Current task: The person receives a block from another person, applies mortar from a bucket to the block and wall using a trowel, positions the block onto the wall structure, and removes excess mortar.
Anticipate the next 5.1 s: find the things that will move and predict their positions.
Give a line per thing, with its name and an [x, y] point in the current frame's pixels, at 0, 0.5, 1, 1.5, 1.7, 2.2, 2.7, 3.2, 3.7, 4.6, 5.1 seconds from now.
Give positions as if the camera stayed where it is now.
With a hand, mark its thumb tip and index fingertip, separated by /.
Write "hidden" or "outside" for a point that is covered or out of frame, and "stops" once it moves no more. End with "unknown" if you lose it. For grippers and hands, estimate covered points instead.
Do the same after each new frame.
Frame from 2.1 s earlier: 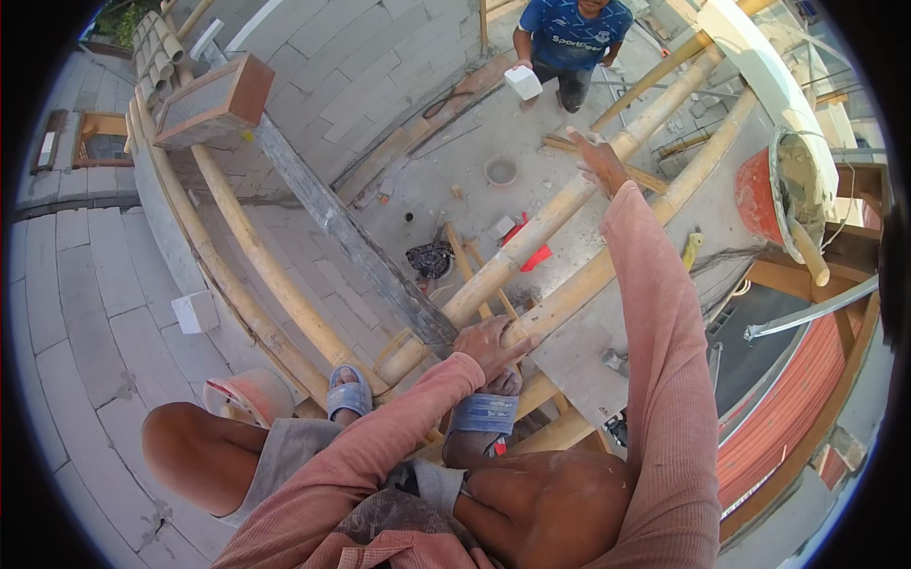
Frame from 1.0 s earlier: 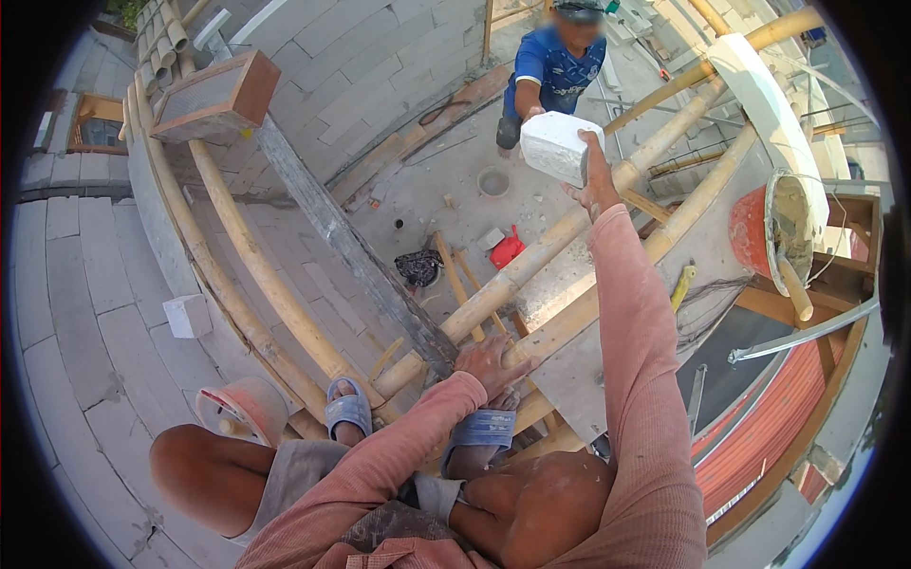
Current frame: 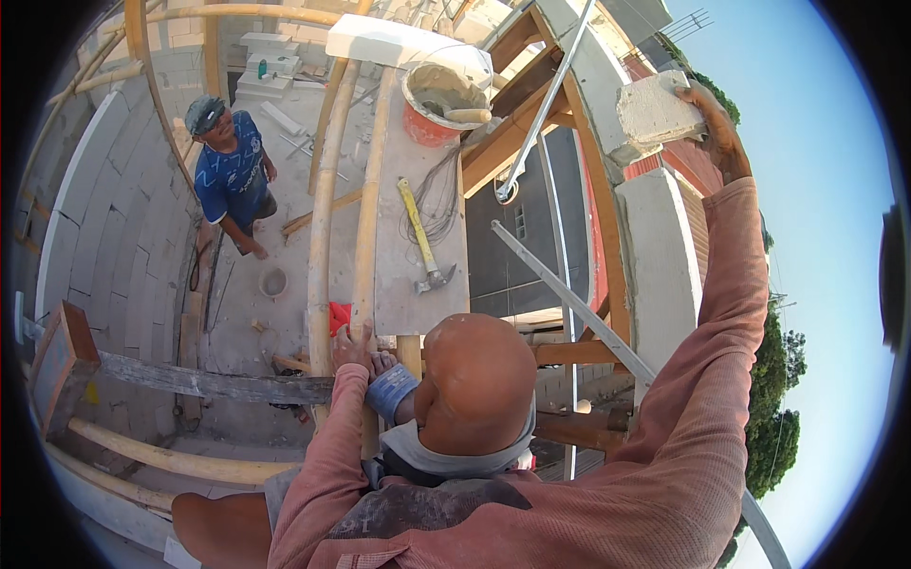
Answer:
white concrete block: [659, 110] [672, 138] [669, 143] [680, 128] [654, 116] [391, 292] [368, 296] [374, 295] [372, 301] [359, 309] [307, 307]
wooden-handled trowel: [453, 114] [453, 114] [453, 114] [453, 114] [453, 114] [453, 114] [454, 114] [479, 133] [484, 151] [465, 180] [410, 262]
left hand: [369, 324]/[345, 325] [362, 328]/[343, 329] [365, 329]/[342, 331] [365, 329]/[339, 331] [362, 316]/[328, 313] [397, 300]/[338, 243] [374, 298]/[315, 275] [381, 299]/[331, 275] [381, 306]/[318, 277] [362, 323]/[317, 283] [318, 323]/[261, 289]
right hand: [688, 89]/[682, 90] [687, 117]/[688, 121] [687, 122]/[684, 131] [696, 97]/[689, 106] [673, 89]/[672, 85] [398, 290]/[360, 246] [458, 119]/[471, 113] [489, 156]/[491, 142] [503, 200]/[508, 171] [483, 205]/[468, 213] [422, 320]/[423, 310]

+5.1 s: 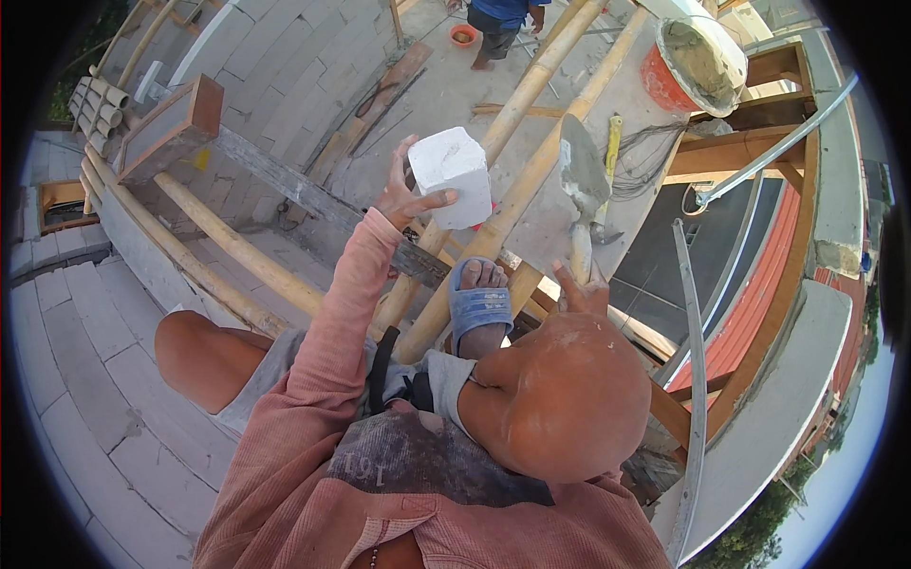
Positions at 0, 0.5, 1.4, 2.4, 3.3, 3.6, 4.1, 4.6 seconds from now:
white concrete block: [451, 176] [527, 194] [516, 189] [511, 187] [386, 185] [317, 218] [325, 232] [322, 232]
wooden-handled trowel: [584, 199] [626, 207] [709, 217] [716, 196] [512, 170] [371, 144] [346, 95] [322, 125]
left hand: [453, 198]/[414, 135] [511, 235]/[510, 150] [494, 227]/[507, 148] [486, 224]/[506, 144] [396, 210]/[338, 166] [331, 240]/[277, 214] [341, 252]/[291, 233] [325, 240]/[296, 232]
right hand: [558, 263]/[565, 255] [587, 270]/[602, 260] [633, 271]/[644, 263] [629, 241]/[649, 237] [506, 244]/[517, 231] [403, 204]/[412, 173] [373, 157]/[384, 127] [354, 173]/[362, 141]

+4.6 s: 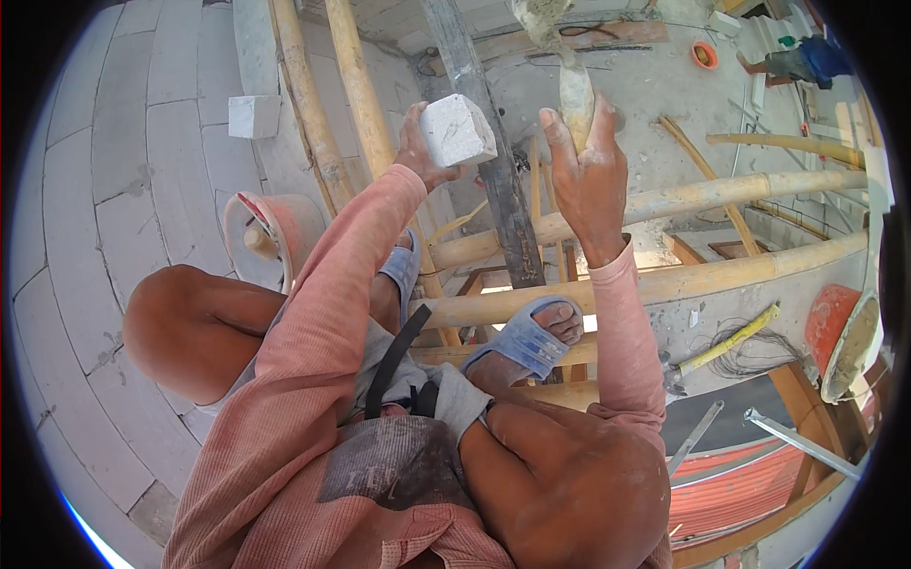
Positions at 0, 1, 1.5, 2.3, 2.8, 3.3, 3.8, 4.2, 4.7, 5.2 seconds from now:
wooden-handled trowel: [558, 46] [637, 102] [630, 115] [575, 61] [621, 60] [601, 92] [525, 139] [595, 88] [620, 89] [579, 111]
left hand: [454, 141]/[430, 108] [449, 119]/[445, 110] [445, 109]/[448, 104] [452, 113]/[451, 107] [442, 102]/[451, 106] [455, 108]/[451, 105] [450, 106]/[450, 105] [438, 98]/[449, 103] [442, 100]/[449, 106] [423, 92]/[450, 98]
right hand: [548, 129]/[584, 101] [564, 179]/[601, 147] [559, 168]/[595, 141] [556, 146]/[585, 116] [566, 138]/[601, 110] [548, 164]/[583, 132] [556, 168]/[588, 140] [544, 166]/[575, 132] [578, 166]/[625, 132] [556, 203]/[601, 156]

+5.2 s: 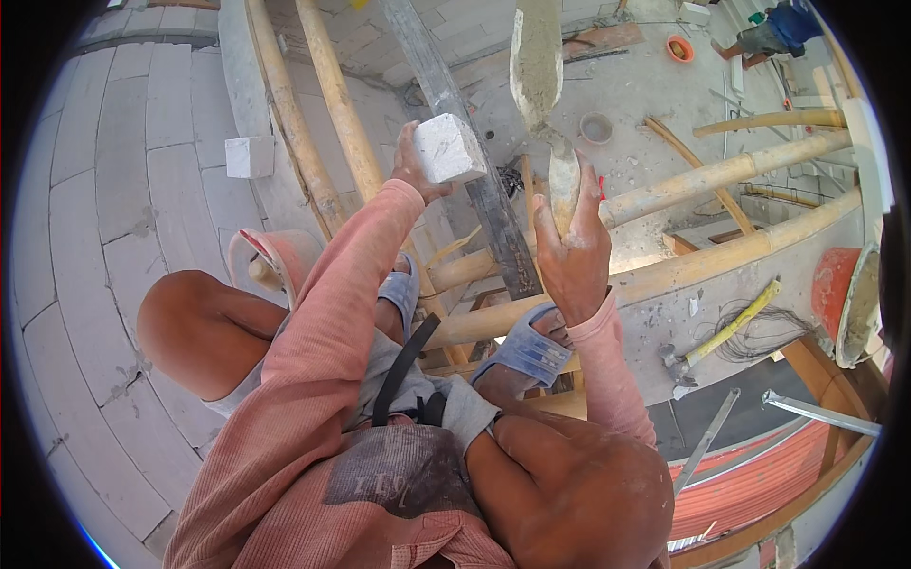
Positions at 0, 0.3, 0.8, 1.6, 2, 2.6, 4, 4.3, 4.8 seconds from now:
white concrete block: [450, 148] [453, 149] [452, 148] [553, 110] [672, 195] [676, 284] hidden hidden hidden
wooden-handled trowel: [545, 117] [518, 152] [530, 131] [643, 409] [615, 370] [650, 385] [648, 371] stops
left hand: [404, 121]/[432, 124] [407, 119]/[432, 122] [411, 123]/[438, 126] [514, 96]/[524, 102] [604, 138]/[661, 190] [638, 210]/[666, 241] [700, 326]/[712, 309] [689, 302]/[691, 288] unknown
right hand: [536, 208]/[572, 157] [532, 227]/[556, 176] [539, 215]/[563, 171] [514, 462]/[525, 450] [534, 423]/[573, 417] [532, 416]/[586, 412] unknown

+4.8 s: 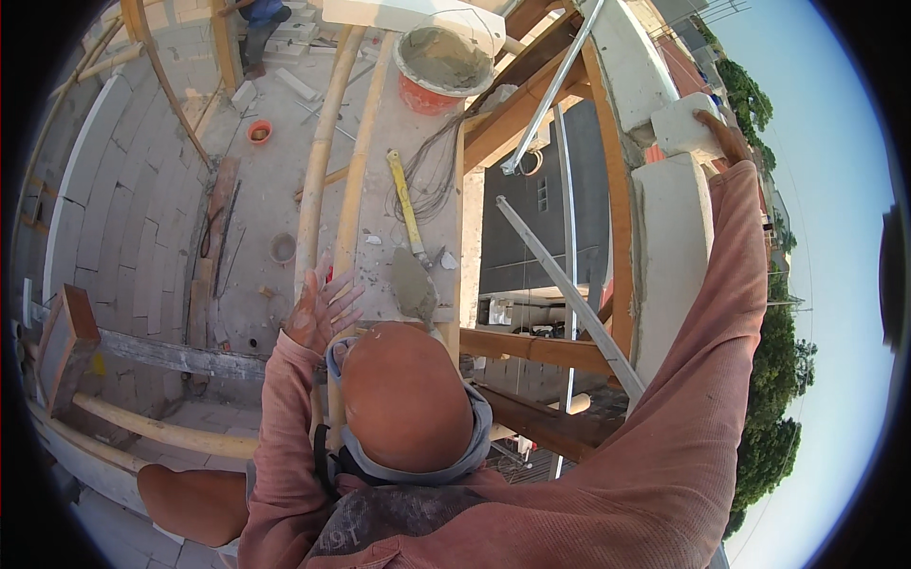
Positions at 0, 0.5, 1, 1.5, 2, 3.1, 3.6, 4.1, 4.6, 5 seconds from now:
white concrete block: [686, 127] [687, 130] [713, 106] [312, 249] [212, 343] [207, 359] stops
wooden-handled trowel: [414, 290] [414, 290] [414, 290] [414, 290] [426, 296] [236, 285] [196, 304] [198, 310] [186, 294] [186, 306]
right hand: [698, 110]/[704, 114] [703, 115]/[711, 113] [730, 86]/[741, 84] [340, 205]/[341, 177] [445, 353]/[459, 326] [282, 334]/[284, 307] [244, 332]/[240, 302] [239, 335]/[228, 302] [227, 330]/[220, 295] [226, 330]/[217, 299]

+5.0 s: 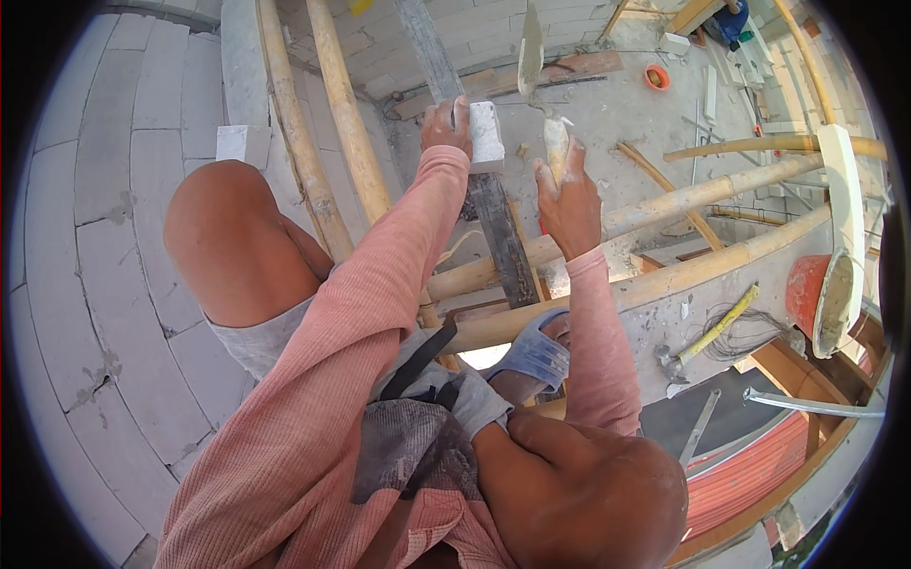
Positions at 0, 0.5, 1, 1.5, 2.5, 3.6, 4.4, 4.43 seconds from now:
wooden-handled trowel: [537, 97] [555, 89] [568, 86] [573, 80] [588, 71] [668, 122] [596, 93] [619, 89]
right hand: [541, 167]/[569, 140] [556, 163]/[589, 136] [558, 160]/[592, 136] [548, 155]/[580, 134] [568, 135]/[607, 112] [567, 192]/[617, 163] [563, 175]/[605, 143] [572, 163]/[621, 133]

